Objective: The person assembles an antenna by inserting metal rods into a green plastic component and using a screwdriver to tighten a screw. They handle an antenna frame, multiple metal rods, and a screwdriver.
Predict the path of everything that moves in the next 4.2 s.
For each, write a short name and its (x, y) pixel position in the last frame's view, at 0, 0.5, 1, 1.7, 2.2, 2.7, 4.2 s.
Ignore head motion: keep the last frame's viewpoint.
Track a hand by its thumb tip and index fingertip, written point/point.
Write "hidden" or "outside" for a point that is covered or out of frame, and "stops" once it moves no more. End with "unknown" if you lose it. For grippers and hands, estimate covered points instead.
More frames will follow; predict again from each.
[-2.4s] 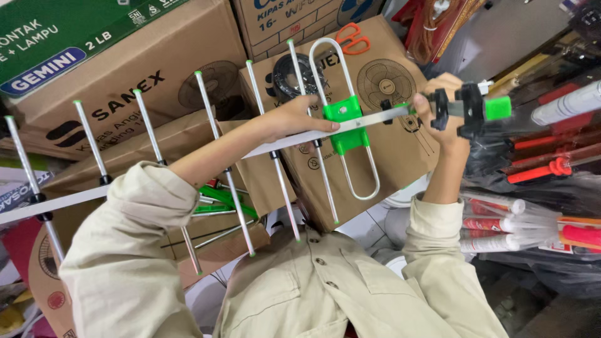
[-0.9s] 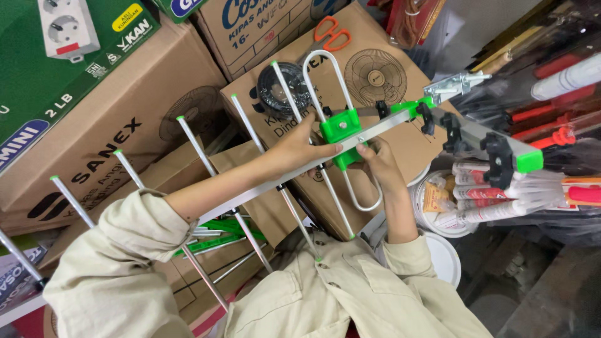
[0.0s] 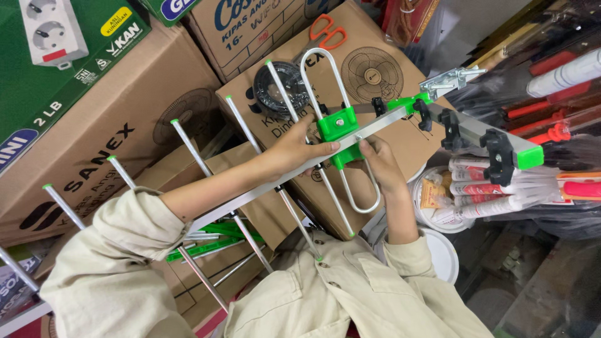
right hand: (362, 142)/(350, 134) (371, 142)/(380, 135) (358, 142)/(364, 132) (358, 142)/(367, 134) stops

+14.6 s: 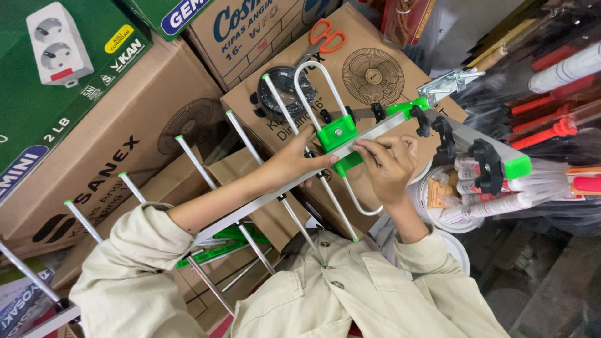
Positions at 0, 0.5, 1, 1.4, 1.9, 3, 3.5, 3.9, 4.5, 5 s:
left hand: (337, 160)/(326, 123) (337, 161)/(324, 127) (338, 159)/(322, 128) (338, 160)/(323, 128) (339, 159)/(326, 130) (336, 162)/(319, 121) (336, 162)/(323, 123) (336, 162)/(325, 124) (326, 143)/(325, 123) (328, 152)/(325, 126)
right hand: (354, 146)/(360, 141) (364, 148)/(359, 138) (359, 148)/(362, 139) (362, 148)/(364, 139) (360, 147)/(360, 138) (376, 156)/(381, 144) (367, 163)/(362, 153) (367, 164)/(362, 152) stops

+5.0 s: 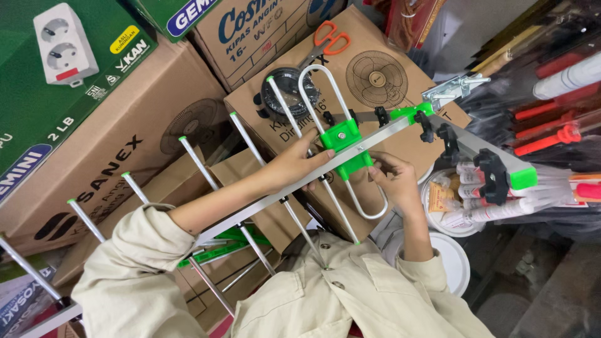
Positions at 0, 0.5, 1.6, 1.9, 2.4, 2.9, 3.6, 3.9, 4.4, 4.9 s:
aluminium antenna with green plastic fittings: (282, 192) (281, 192) (270, 202) (277, 210) (263, 238) (257, 242) (254, 242) (256, 241) (259, 242) (291, 218)
hollow aluminium rod: hidden hidden hidden hidden hidden hidden hidden (236, 300) (241, 299) (305, 257)
left hand: (332, 155)/(329, 129) (325, 175)/(322, 135) (229, 237)/(252, 206) (186, 275)/(205, 240) (135, 325)/(151, 295) (131, 326)/(144, 299) (134, 326)/(138, 303) (135, 328)/(140, 302) (135, 328)/(143, 300) (152, 334)/(138, 296)
right hand: (369, 171)/(367, 155) (367, 169)/(366, 146) (323, 225)/(337, 194) (292, 246)/(297, 209) (262, 304)/(250, 295) (231, 299)/(217, 293) (235, 284)/(223, 270) (251, 288)/(248, 280) (262, 285)/(263, 283) (335, 283)/(336, 266)

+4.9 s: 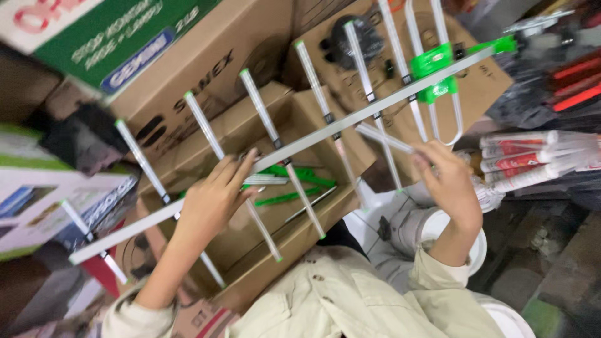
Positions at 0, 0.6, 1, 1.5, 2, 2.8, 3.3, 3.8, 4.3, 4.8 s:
aluminium antenna with green plastic fittings: (374, 109) (361, 143) (366, 137) (349, 128) (347, 130) (331, 125) (346, 144) (339, 151) (342, 139) (334, 134)
hollow aluminium rod: (387, 140) (462, 96) (454, 95) (482, 83) (502, 120) outside outside outside outside (512, 108)
left hand: (253, 193)/(250, 152) (252, 168)/(231, 137) (270, 152)/(255, 132) (499, 90)/(473, 72) (459, 95)/(447, 78) (427, 86)/(413, 73) (435, 75)/(424, 61) (421, 91)/(408, 78) (428, 90)/(413, 76) (447, 66)/(429, 44)
right hand: (416, 159)/(416, 147) (466, 114)/(452, 118) (459, 110)/(444, 119) (476, 102)/(460, 100) (490, 133)/(481, 143) (544, 88)/(542, 94) (548, 115)/(565, 108) (505, 71)/(526, 67) (565, 106)/(538, 96) (513, 128)/(510, 115)

